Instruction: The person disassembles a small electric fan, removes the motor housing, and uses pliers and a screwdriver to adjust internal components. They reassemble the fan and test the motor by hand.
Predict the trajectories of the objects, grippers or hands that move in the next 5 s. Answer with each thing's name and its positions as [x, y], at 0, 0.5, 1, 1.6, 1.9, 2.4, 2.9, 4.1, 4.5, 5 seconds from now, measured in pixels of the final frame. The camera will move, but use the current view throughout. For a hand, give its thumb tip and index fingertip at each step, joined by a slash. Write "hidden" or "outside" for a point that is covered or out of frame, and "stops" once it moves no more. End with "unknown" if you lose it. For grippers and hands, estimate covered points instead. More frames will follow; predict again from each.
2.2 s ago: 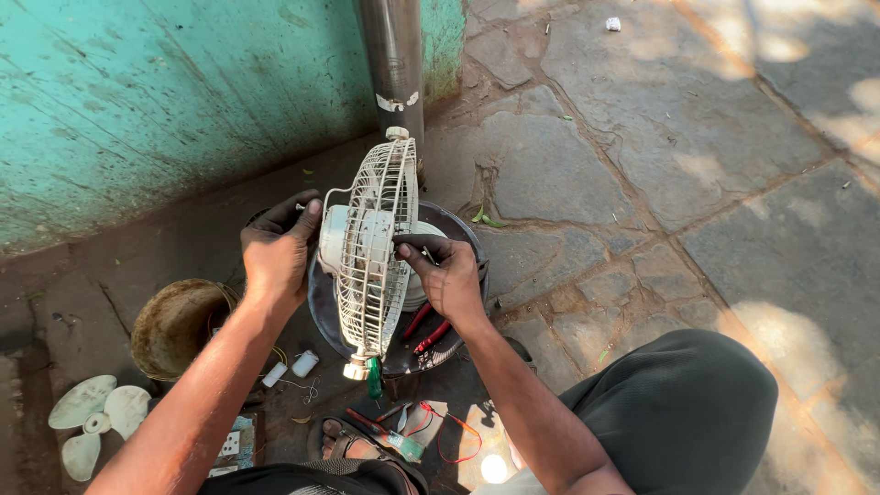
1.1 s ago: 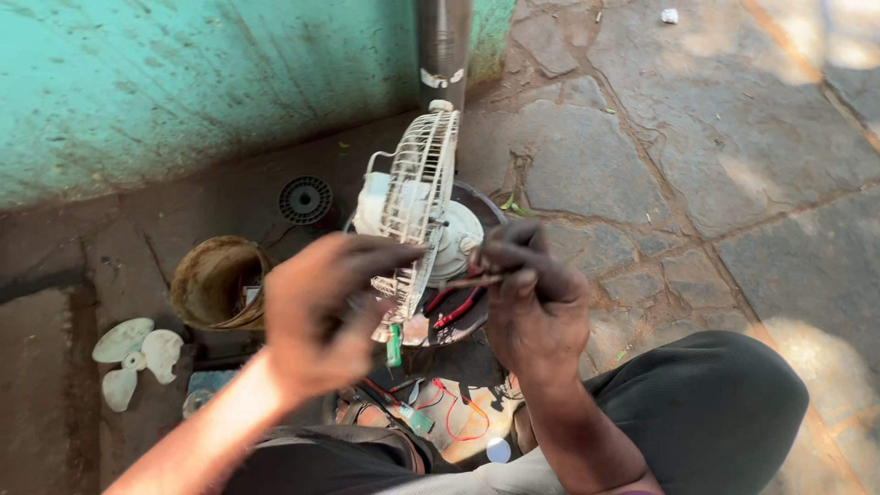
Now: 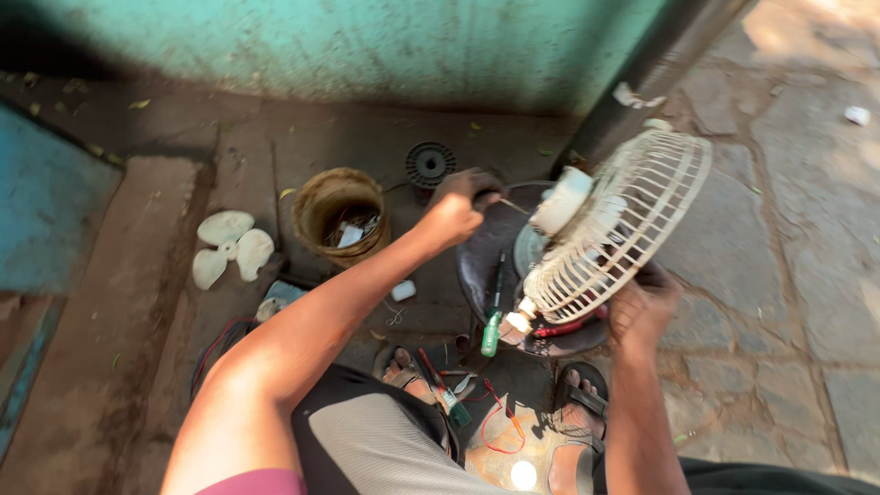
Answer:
white table fan with wire cage: [605, 231] [614, 222] [592, 232] [552, 223] [543, 221] [544, 220] [566, 225] [618, 250] [615, 242] [654, 250]
small thin metal screwdriver: [506, 202] [518, 205] [508, 211] [498, 204] [495, 207] [492, 210] hidden hidden [506, 215] [526, 225]
left hand: [514, 187]/[520, 179] [519, 192]/[524, 188] [504, 203]/[512, 199] [503, 205]/[505, 197] [499, 206]/[497, 204] [508, 219]/[508, 211] [525, 216]/[531, 204] [526, 230]/[533, 213] [504, 220]/[509, 210] [516, 224]/[515, 227]
right hand: [624, 256]/[621, 252] [630, 245]/[649, 241] [584, 268]/[588, 260] [558, 257]/[564, 242] [553, 258]/[560, 243] [554, 257]/[560, 244] [571, 258]/[573, 246] [638, 284]/[622, 278] [645, 273]/[628, 267] [659, 284]/[641, 279]

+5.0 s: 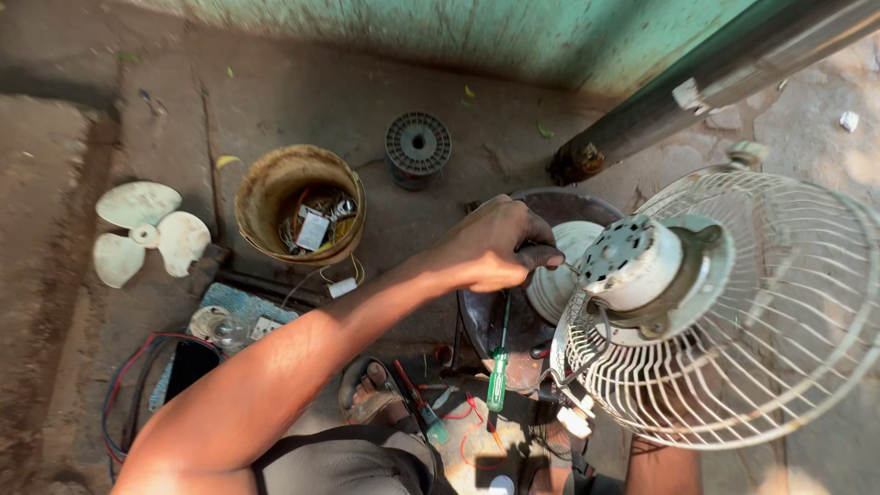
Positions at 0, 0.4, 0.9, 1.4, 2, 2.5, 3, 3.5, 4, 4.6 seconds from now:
white table fan with wire cage: [687, 289] [710, 303] [716, 305] [701, 306] [747, 342] [739, 369] [696, 344] [686, 337] [678, 325] [677, 305]
small thin metal screwdriver: [561, 263] [556, 266] [564, 267] [563, 269] [571, 277] [570, 286] [546, 272] [545, 275] [538, 267] [520, 241]
left hand: [550, 262]/[544, 261] [540, 270]/[556, 257] [546, 268]/[562, 258] [547, 266]/[561, 257] [538, 287]/[558, 279] [540, 304]/[540, 299] [554, 278]/[556, 273] [539, 283]/[557, 278] [548, 278]/[551, 275] [531, 242]/[524, 247]
right hand: [685, 324]/[659, 310] [688, 348]/[661, 332] [688, 354]/[661, 337] [688, 361]/[659, 342] [691, 390]/[661, 372] [685, 396]/[655, 378] [681, 382]/[649, 363] [683, 365]/[650, 347] [708, 341]/[669, 322] [840, 392]/[830, 308]

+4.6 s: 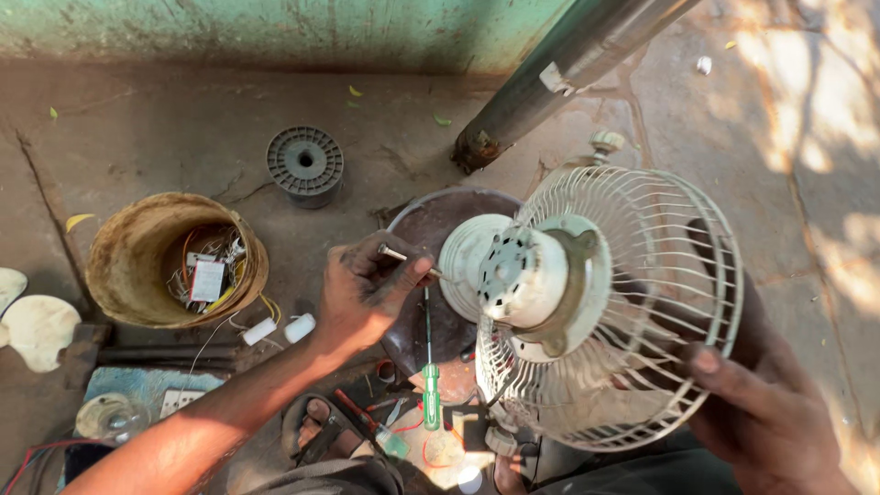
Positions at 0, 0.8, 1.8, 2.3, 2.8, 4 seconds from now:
white table fan with wire cage: [577, 293] [548, 297] [561, 308] stops
small thin metal screwdriver: [417, 264] [497, 322] hidden hidden hidden hidden
left hand: [427, 265]/[423, 269] [477, 333]/[502, 313] [478, 387]/[484, 358] [463, 391]/[496, 379] [460, 371]/[456, 355] [501, 397]/[534, 366]
right hand: [717, 357]/[702, 270] [685, 352]/[663, 307] [712, 317]/[710, 264] [703, 316]/[698, 270] [708, 325]/[704, 278] [705, 327]/[702, 270]

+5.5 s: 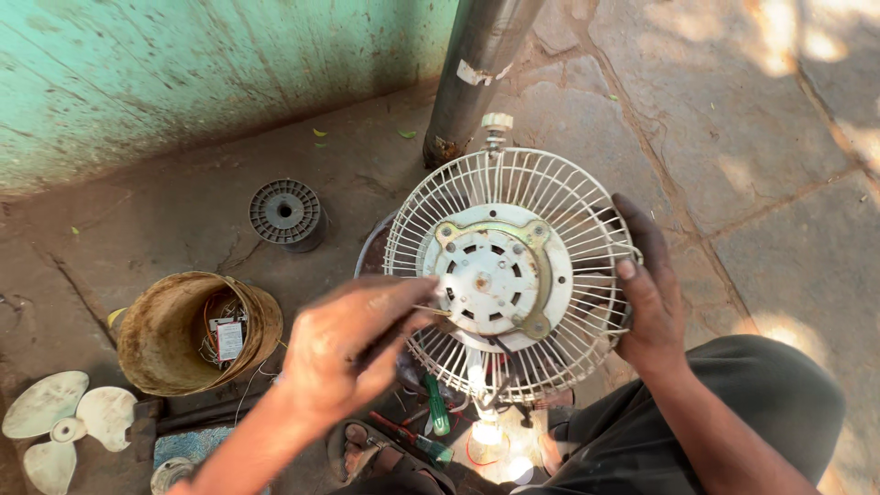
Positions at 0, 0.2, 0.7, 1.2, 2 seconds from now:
white table fan with wire cage: [505, 275] [501, 271] [502, 267] [501, 264] [491, 256]
small thin metal screwdriver: [429, 311] [433, 314] [424, 290] [403, 290] [370, 288]
left hand: [412, 327]/[428, 286] [399, 331]/[404, 312] [426, 296]/[413, 295] [412, 305]/[422, 292] [361, 237]/[362, 249]
right hand: [626, 264]/[620, 204] [619, 258]/[614, 199] [599, 247]/[604, 191] [596, 237]/[602, 184] [607, 246]/[589, 212]

